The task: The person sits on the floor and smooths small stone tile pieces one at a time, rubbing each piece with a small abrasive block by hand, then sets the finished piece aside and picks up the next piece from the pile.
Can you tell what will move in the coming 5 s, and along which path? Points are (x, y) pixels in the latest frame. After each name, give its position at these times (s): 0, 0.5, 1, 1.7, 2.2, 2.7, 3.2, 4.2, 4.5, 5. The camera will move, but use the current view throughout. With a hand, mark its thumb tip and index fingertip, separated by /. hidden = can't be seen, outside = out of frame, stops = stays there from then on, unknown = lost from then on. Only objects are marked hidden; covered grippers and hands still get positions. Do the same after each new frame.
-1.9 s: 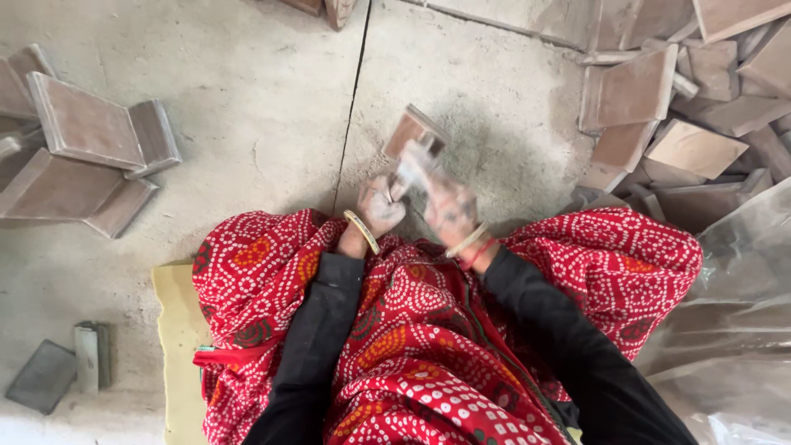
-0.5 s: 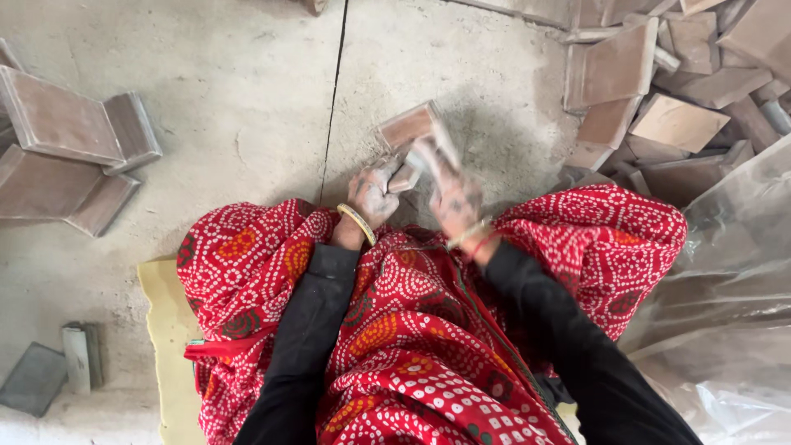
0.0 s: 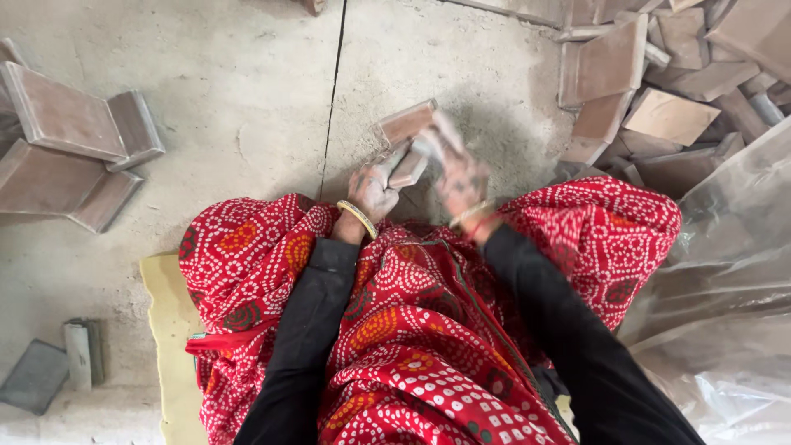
brown L-shaped tile piece: (408, 141) (397, 128) (391, 126) (396, 123) (400, 127) (429, 145) (430, 146) (395, 153) (385, 155) (396, 146)
folded grey abrasive pad: (428, 143) (417, 127) (407, 138) (394, 136) (405, 124) (414, 183) (408, 188) (428, 143) (404, 150) (416, 143)
left hand: (392, 184)/(396, 158) (399, 176)/(390, 167) (393, 173)/(384, 149) (391, 184)/(393, 140) (401, 182)/(399, 148) (410, 202)/(403, 176) (413, 198)/(403, 176) (414, 172)/(402, 146) (402, 182)/(397, 156) (408, 172)/(410, 148)
right hand: (442, 169)/(427, 132) (425, 170)/(422, 122) (415, 171)/(405, 132) (416, 156)/(400, 117) (429, 153)/(409, 105) (438, 193)/(414, 153) (438, 187)/(419, 156) (427, 154)/(428, 119) (405, 173)/(404, 122) (409, 161)/(413, 111)

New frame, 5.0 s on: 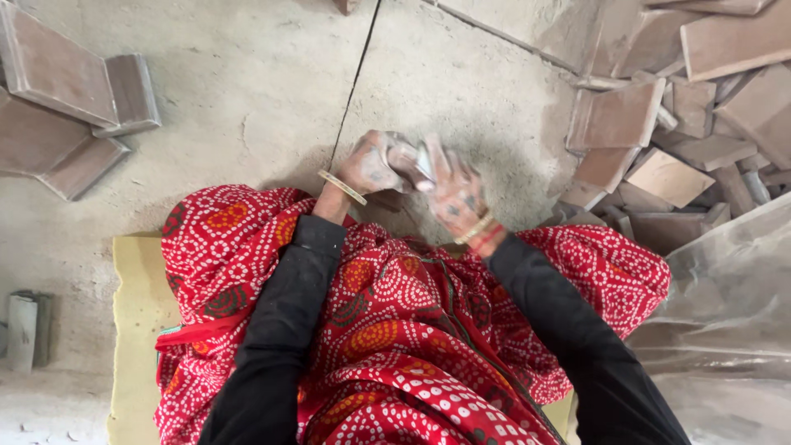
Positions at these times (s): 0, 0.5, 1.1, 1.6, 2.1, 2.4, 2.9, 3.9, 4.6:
brown L-shaped tile piece: (402, 161) (408, 156) hidden hidden (392, 173) (409, 151) (395, 179) (413, 155) (411, 151)
folded grey abrasive pad: (424, 162) (445, 147) (358, 128) (355, 129) (384, 125) (459, 144) (395, 121) (479, 128) (429, 101)
left hand: (409, 188)/(416, 165) (403, 178)/(412, 151) (366, 159)/(373, 147) (341, 163)/(347, 158) (400, 164)/(413, 142) (405, 168)/(420, 129) (406, 172)/(421, 158) (403, 171)/(404, 144) (415, 169)/(410, 135)
right hand: (413, 178)/(426, 130) (439, 168)/(452, 136) (362, 158)/(368, 111) (372, 157)/(374, 115) (389, 148)/(389, 106) (440, 155)/(473, 114) (383, 138)/(407, 85) (467, 139)/(479, 109) (418, 120)/(418, 81)

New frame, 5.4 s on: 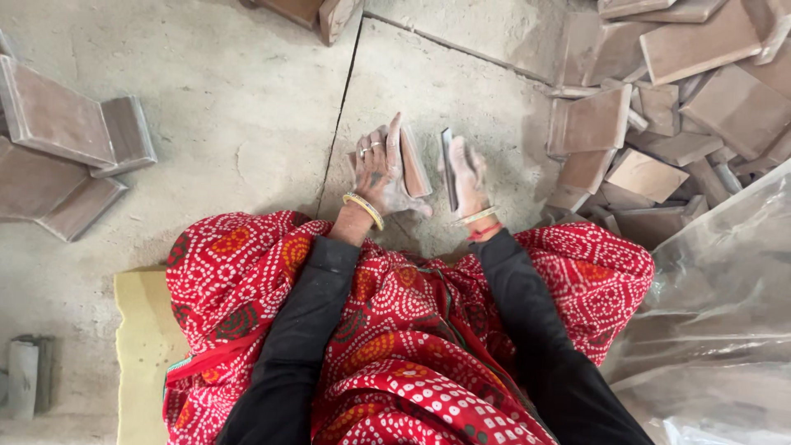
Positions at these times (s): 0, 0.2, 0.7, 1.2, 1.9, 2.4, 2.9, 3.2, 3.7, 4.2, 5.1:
brown L-shaped tile piece: (413, 163) (410, 169) (406, 184) (408, 187) (400, 175) (391, 189) (410, 173) (395, 153) stops
folded grey abrasive pad: (447, 167) (423, 157) (431, 162) (441, 161) (467, 169) (384, 162) (443, 140) (437, 125) (457, 131) (368, 148) (377, 109)
left hand: (428, 215)/(392, 115) (418, 218)/(394, 125) (419, 204)/(420, 181) (413, 196)/(412, 173) (409, 183)/(407, 159) (406, 201)/(408, 182) (417, 180)/(418, 151) (385, 143)/(372, 106) (377, 145)/(361, 109) (326, 118)/(369, 117) (328, 130)/(356, 122)
right hand: (453, 145)/(440, 151) (431, 160)/(439, 146) (426, 161)/(435, 143) (427, 162)/(436, 146) (473, 154)/(472, 147) (380, 161)/(383, 133) (467, 160)/(469, 159) (436, 133)/(445, 125) (456, 139)/(464, 120) (372, 187)/(375, 161) (362, 173)/(369, 147)

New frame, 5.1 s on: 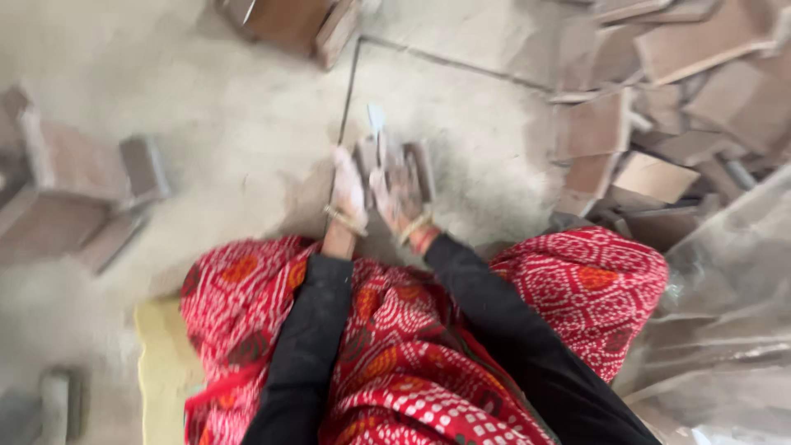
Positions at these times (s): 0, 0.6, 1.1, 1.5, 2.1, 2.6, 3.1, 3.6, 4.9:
brown L-shaped tile piece: (402, 167) (392, 175) (393, 170) (394, 170) (396, 177) (394, 171) (385, 160) (377, 156) (375, 151)
folded grey abrasive pad: (377, 127) (401, 175) (393, 149) (414, 213) (406, 189) (389, 183) (376, 198) (366, 205) (400, 168)
left hand: (333, 149)/(360, 139) (363, 167)/(366, 142) (371, 149)/(369, 164) (365, 145)/(367, 153) (374, 150)/(376, 152) (359, 146)/(373, 146) (330, 162)/(356, 151) (319, 163)/(346, 150) (319, 156)/(351, 142)
right hand: (368, 188)/(373, 163) (380, 219)/(400, 183) (402, 201)/(397, 151) (429, 246)/(424, 212) (415, 216)/(419, 187) (398, 219)/(397, 178) (403, 224)/(392, 186) (397, 224)/(378, 193) (417, 204)/(411, 162)

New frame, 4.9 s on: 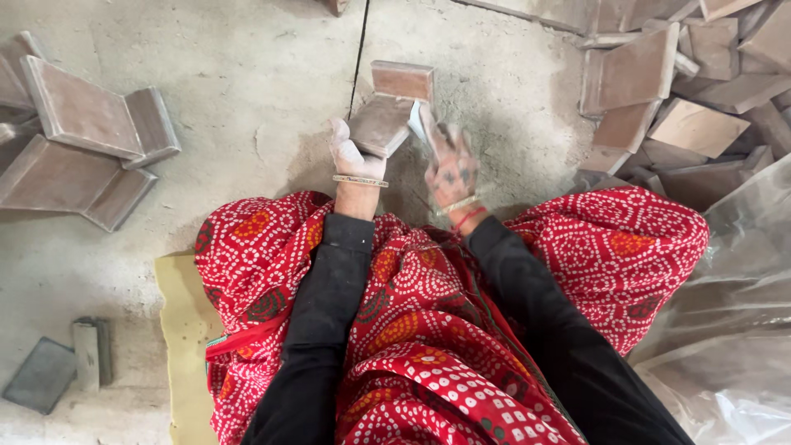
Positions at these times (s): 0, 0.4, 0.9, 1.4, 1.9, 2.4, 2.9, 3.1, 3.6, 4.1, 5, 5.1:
brown L-shaped tile piece: (389, 109) (393, 114) (408, 119) (409, 123) (411, 123) (425, 112) (429, 108) (416, 105) (432, 113) (401, 117) stops
folded grey abrasive pad: (418, 121) (406, 132) (414, 161) (408, 182) (406, 147) (409, 111) (417, 119) (420, 122) (428, 130) (404, 111) (381, 108) (367, 127)
left hand: (332, 114)/(364, 100) (337, 122)/(364, 106) (362, 110)/(377, 100) (352, 105)/(379, 99) (385, 104)/(386, 110) (389, 88)/(394, 98) (397, 78)/(401, 90) (400, 75)/(401, 84) (406, 82)/(402, 98) (369, 96)/(369, 113) (340, 95)/(374, 97) (334, 101)/(379, 95)
right hand: (434, 164)/(429, 118) (427, 167)/(419, 128) (426, 202)/(420, 149) (432, 204)/(420, 170) (411, 162)/(411, 134) (403, 108)/(399, 84) (412, 100)/(405, 82) (410, 84)/(408, 72) (429, 165)/(432, 137) (395, 141)/(403, 104) (389, 135)/(380, 109) (382, 146)/(373, 119)

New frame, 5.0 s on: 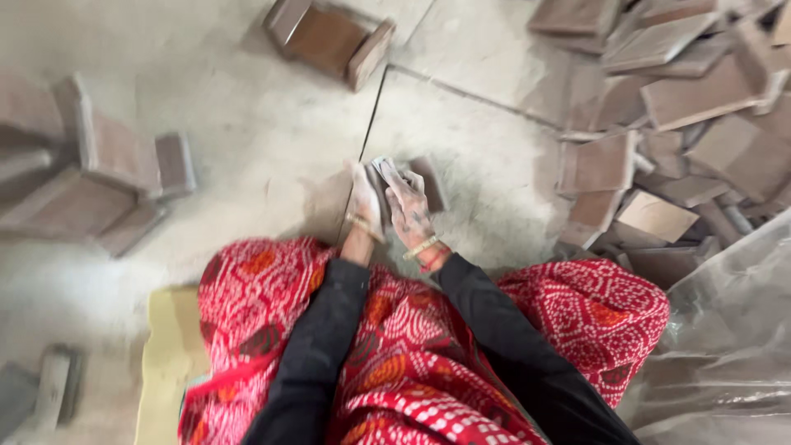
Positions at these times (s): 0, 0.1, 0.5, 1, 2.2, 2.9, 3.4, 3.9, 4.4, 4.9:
brown L-shaped tile piece: (408, 183) (404, 185) (408, 181) (410, 183) (431, 169) (412, 188) (409, 208) (422, 196) (394, 191) (393, 187)
folded grey abrasive pad: (383, 173) (370, 188) (381, 196) (429, 173) (460, 153) (442, 169) (398, 184) (447, 180) (382, 212) (369, 211)
left hand: (347, 158)/(378, 163) (341, 162)/(383, 161) (348, 161)/(391, 156) (415, 185)/(416, 170) (434, 183)/(430, 151) (417, 199)/(413, 182) (423, 200)/(419, 191) (426, 207)/(417, 180) (335, 179)/(380, 160) (347, 173)/(381, 158)
right hand: (389, 197)/(382, 173) (381, 206)/(375, 182) (390, 217)/(384, 192) (428, 180)/(426, 165) (461, 188)/(455, 167) (454, 194)/(455, 176) (427, 208)/(419, 187) (463, 207)/(462, 191) (385, 250)/(390, 217) (372, 239)/(374, 196)

